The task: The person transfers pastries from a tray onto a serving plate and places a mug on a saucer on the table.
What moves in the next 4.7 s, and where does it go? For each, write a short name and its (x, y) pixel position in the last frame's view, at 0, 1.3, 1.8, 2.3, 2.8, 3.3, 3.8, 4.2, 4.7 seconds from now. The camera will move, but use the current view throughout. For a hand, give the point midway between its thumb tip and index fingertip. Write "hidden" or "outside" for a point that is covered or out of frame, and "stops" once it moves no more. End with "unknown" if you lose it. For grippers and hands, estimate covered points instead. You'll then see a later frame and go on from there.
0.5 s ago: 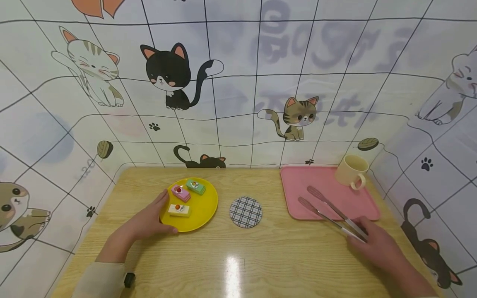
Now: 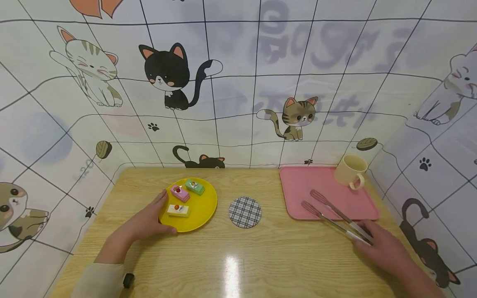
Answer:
right hand: (357, 234) (357, 236) (363, 217) (370, 190) (366, 178) stops

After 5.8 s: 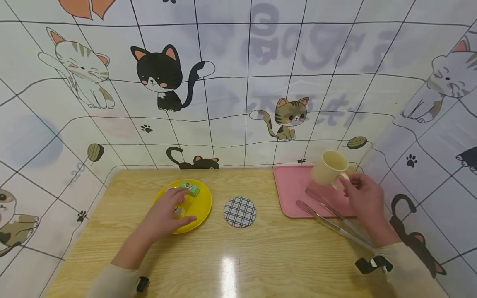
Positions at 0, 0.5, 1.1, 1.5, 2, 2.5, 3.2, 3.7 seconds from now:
cream mug: (329, 169) (315, 173) (297, 178) (283, 184) (268, 189) (258, 194) (246, 200) (244, 203)
left hand: (195, 205) (215, 207) (230, 210) (232, 212) stops
right hand: (347, 179) (333, 183) (315, 189) (301, 192) (286, 197) (275, 202) (263, 208) (262, 212)

